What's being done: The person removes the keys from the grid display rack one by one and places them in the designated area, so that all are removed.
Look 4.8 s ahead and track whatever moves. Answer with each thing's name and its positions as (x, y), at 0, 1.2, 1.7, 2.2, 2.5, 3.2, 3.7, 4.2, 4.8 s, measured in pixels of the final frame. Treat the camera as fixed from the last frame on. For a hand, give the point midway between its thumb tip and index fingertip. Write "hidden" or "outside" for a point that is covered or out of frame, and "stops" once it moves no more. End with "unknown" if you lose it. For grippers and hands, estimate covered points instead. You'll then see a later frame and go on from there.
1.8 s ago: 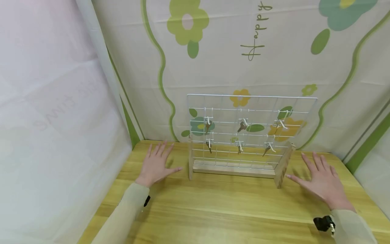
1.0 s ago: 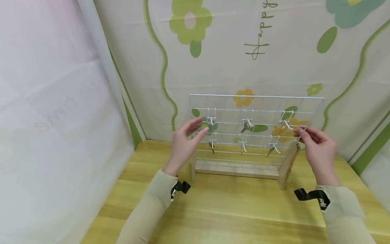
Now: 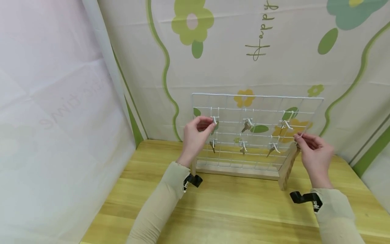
silver key: (214, 127) (210, 130) (201, 137) (188, 166) (189, 191) (192, 195) stops
left hand: (215, 123) (209, 124) (199, 130) (186, 160) (188, 179) (191, 189) (189, 189) (187, 183) (207, 144)

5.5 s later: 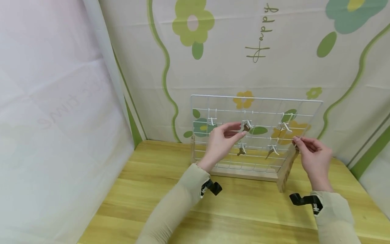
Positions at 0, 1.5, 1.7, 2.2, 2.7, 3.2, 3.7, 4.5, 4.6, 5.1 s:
silver key: (246, 127) (250, 135) (249, 140) (217, 168) (207, 194) (205, 197) (205, 197) hidden hidden hidden
left hand: (245, 129) (251, 128) (248, 134) (216, 162) (206, 187) (204, 192) (205, 190) (252, 158) (260, 153) (286, 133)

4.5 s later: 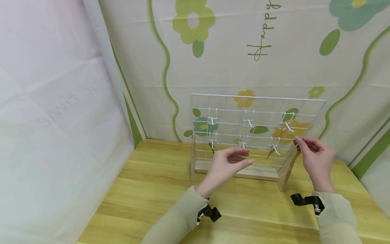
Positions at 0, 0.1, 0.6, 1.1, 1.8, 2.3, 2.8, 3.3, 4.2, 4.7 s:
silver key: (283, 131) (283, 131) (283, 131) (285, 130) (295, 138) (277, 160) (233, 191) (224, 200) stops
left hand: (253, 158) (261, 154) (287, 133) (289, 129) (297, 131) (278, 155) (234, 189) (226, 198) (222, 194) (208, 150)

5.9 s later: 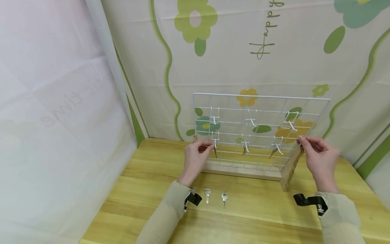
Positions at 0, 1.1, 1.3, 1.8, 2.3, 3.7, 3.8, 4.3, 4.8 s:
silver key: (215, 151) (227, 177) (232, 181) (240, 195) (246, 203) stops
left hand: (214, 146) (227, 171) (232, 177) (242, 190) (249, 199) (244, 172) (243, 165) (246, 149) (247, 151)

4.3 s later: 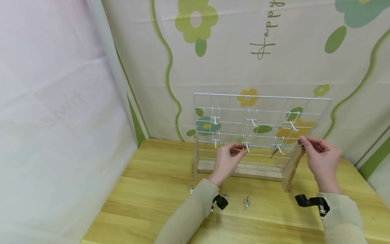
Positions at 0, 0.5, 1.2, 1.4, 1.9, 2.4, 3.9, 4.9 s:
silver key: (246, 150) (246, 152) (250, 173) (252, 184) (252, 194) (262, 205) (267, 209) (267, 209)
left hand: (247, 149) (247, 151) (252, 170) (253, 178) (254, 190) (265, 199) (271, 202) (280, 152)

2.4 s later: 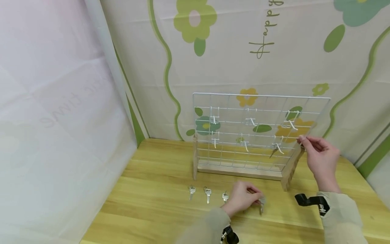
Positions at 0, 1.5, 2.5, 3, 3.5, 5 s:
silver key: (274, 152) (274, 152) (274, 150) (276, 151) (277, 156) (290, 213)
left hand: (264, 198) (271, 201) (279, 151) (281, 150) (281, 152) (293, 209)

